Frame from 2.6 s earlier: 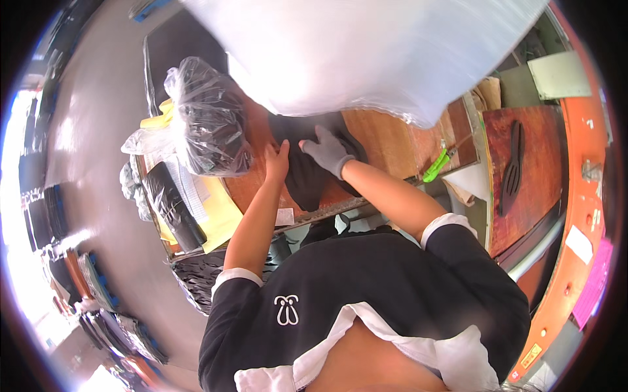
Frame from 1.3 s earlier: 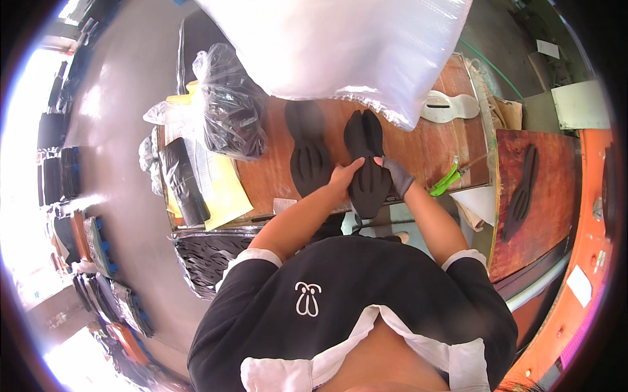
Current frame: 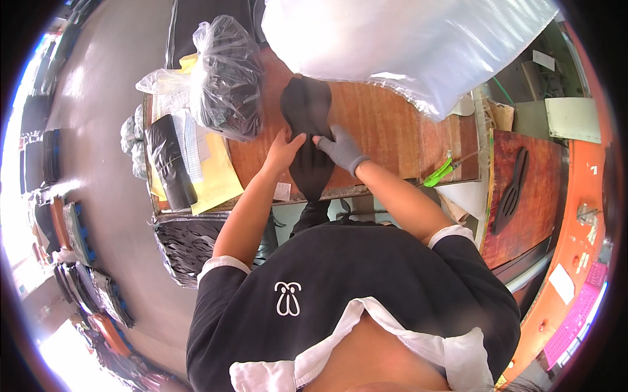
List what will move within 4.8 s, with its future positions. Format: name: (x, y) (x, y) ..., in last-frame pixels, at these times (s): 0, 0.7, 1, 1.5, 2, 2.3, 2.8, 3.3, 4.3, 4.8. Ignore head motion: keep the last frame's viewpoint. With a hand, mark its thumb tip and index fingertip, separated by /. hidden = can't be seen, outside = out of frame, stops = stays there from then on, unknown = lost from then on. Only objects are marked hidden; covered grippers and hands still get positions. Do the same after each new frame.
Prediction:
black slotted sole cutout: (511, 191) (511, 191) (511, 191) (511, 191) (511, 191) (511, 191) (493, 189) (408, 180) (306, 136) (367, 148)
left hand: (303, 137)/(288, 129) (280, 108)/(279, 107) (290, 139)/(290, 138) (291, 56)/(288, 50) (281, 48)/(281, 44) (321, 74)/(319, 65) (482, 180)/(479, 188) (400, 165)/(399, 167) (287, 131)/(272, 123) (385, 156)/(400, 144)
right hand: (316, 137)/(328, 126) (325, 105)/(331, 106) (330, 128)/(316, 129) (301, 216)/(295, 202) (304, 211)/(300, 203) (456, 170)/(458, 164) (485, 183)/(497, 184) (419, 149)/(407, 147) (318, 134)/(332, 126) (376, 159)/(384, 156)

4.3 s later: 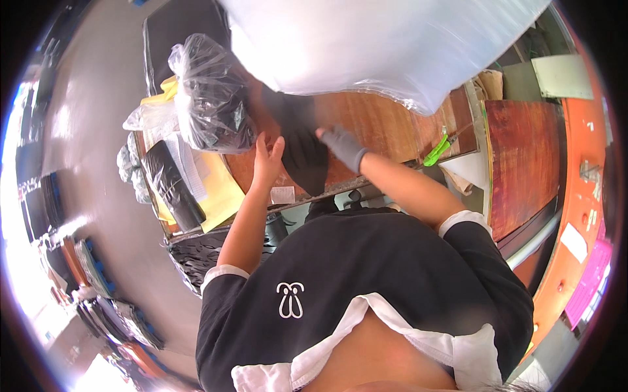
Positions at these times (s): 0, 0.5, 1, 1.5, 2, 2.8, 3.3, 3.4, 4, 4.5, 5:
black slotted sole cutout: (299, 140) (361, 147) hidden hidden hidden hidden hidden hidden hidden hidden hidden
white sole-shaped cutting die: hidden hidden (481, 346) (481, 346) (481, 346) (483, 340) (502, 337) (508, 327) (526, 279) (520, 269) (514, 263)
left hand: (280, 137)/(264, 130) (380, 151)/(393, 137) outside outside (495, 375)/(497, 377) (476, 315)/(484, 313) (505, 258)/(510, 255) (498, 254)/(506, 253) (498, 269)/(502, 268) (518, 255)/(521, 253) (536, 246)/(535, 244)
right hand: (311, 134)/(324, 123) (372, 149)/(379, 143) (452, 283)/(447, 276) (474, 315)/(473, 306) (471, 343)/(473, 344) (475, 340)/(476, 339) (493, 337)/(504, 335) (498, 329)/(510, 325) (527, 280)/(532, 272) (499, 291)/(511, 287) (497, 280)/(513, 284)

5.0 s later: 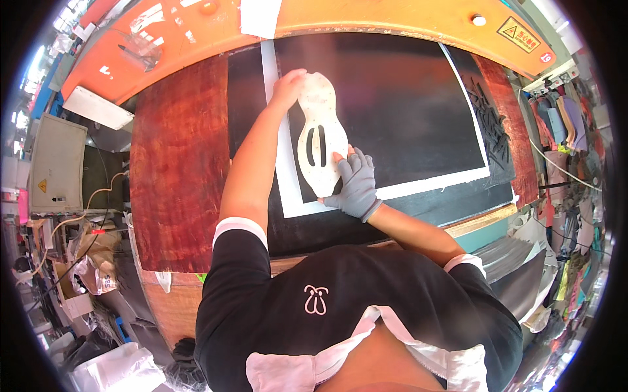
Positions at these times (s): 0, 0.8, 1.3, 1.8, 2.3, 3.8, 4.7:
white sole-shaped cutting die: (321, 132) (321, 132) (320, 131) (292, 46) (292, 46) (292, 46) (315, 122)
sliding press table with black cutting mat: (373, 137) (373, 137) (373, 137) (368, 119) (369, 66) (378, 76) (385, 141)
left hand: (302, 76)/(304, 72) (295, 72)/(300, 69) (297, 76)/(294, 68) (321, 216)/(321, 211) (298, 99)/(291, 105) (304, 118)/(297, 121) (302, 184)/(293, 169)
right hand: (323, 201)/(338, 154) (329, 199)/(337, 159) (337, 197)/(345, 162) (431, 186)/(434, 186) (421, 70)/(420, 75) (417, 102)/(421, 110) (295, 147)/(319, 110)

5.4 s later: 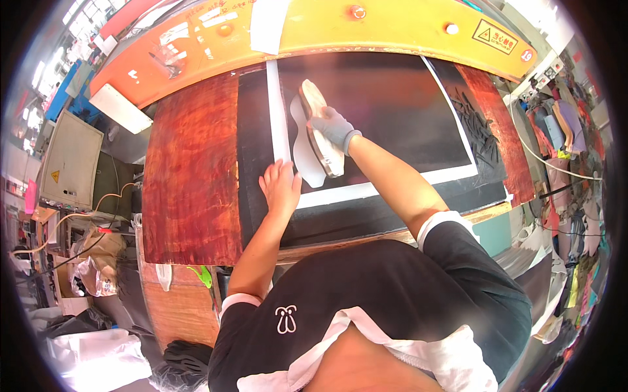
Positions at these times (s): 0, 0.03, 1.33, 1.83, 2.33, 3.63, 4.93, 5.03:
white sole-shaped cutting die: (322, 128) (321, 128) (349, 134) (354, 138) (355, 139) (333, 74) stops
sliding press table with black cutting mat: (368, 137) (368, 137) (368, 137) (368, 137) (368, 137) (374, 89) (387, 67) (381, 68)
left hand: (297, 178)/(289, 162) (300, 170)/(291, 155) (300, 149)/(292, 155) (331, 91)/(327, 87) (332, 89)/(333, 87) (319, 150)/(313, 151) (289, 82)/(283, 86) (292, 86)/(285, 90)
right hand: (307, 123)/(321, 113) (308, 124)/(321, 113) (348, 141)/(362, 117) (368, 191)/(378, 152) (366, 193)/(373, 159) (388, 141)/(393, 140) (381, 80)/(387, 84) (385, 82)/(389, 87)

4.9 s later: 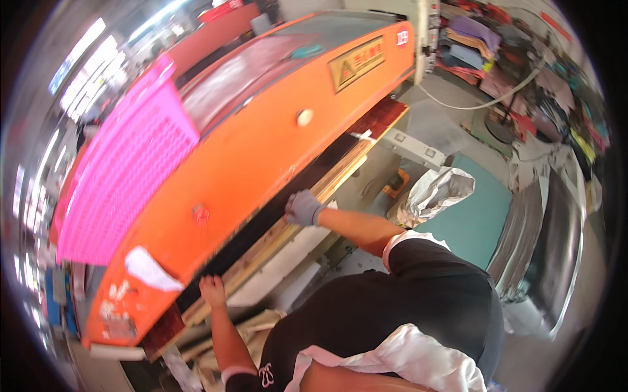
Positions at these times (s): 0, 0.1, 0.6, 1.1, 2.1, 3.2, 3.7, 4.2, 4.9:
white sole-shaped cutting die: (239, 265) (239, 265) (239, 265) (275, 294) (291, 294) (313, 285) (316, 280) (319, 281) (273, 252)
sliding press table with black cutting mat: (280, 211) (273, 222) (274, 285) (309, 330) (309, 330) (309, 330) (309, 330) (309, 330) (290, 294)
left hand: (215, 277)/(214, 284) (220, 281)/(219, 288) (282, 339)/(281, 343) (316, 368)/(310, 366) (306, 333)/(286, 322) (302, 335)/(297, 332) (270, 261)/(254, 249) (274, 260)/(262, 246) (312, 347)/(308, 343)
right hand: (287, 220)/(295, 214) (291, 221)/(299, 217) (355, 265)/(361, 260) (271, 324)/(271, 288) (281, 312)/(281, 285) (315, 300)/(314, 267) (354, 319)/(352, 288) (357, 317)/(354, 291) (364, 298)/(365, 291)

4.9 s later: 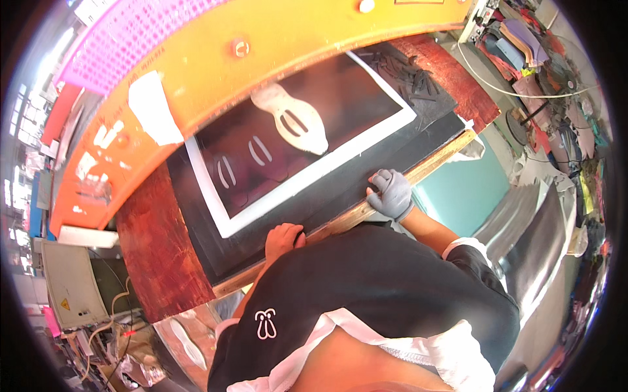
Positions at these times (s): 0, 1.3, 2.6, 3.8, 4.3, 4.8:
white sole-shaped cutting die: (291, 117) hidden (313, 159) (354, 141) (359, 144) (359, 144)
sliding press table with black cutting mat: (304, 152) (289, 95) (334, 179) stops
left hand: (302, 236)/(299, 230) (236, 138)/(233, 145) (318, 232)/(309, 220) (317, 203)/(318, 186) (315, 197)/(315, 180) (316, 121)/(303, 109)
right hand: (370, 192)/(373, 183) (317, 98)/(323, 97) (304, 180)/(311, 144) (347, 155)/(349, 128) (389, 177)/(393, 141) (393, 193)/(398, 166)

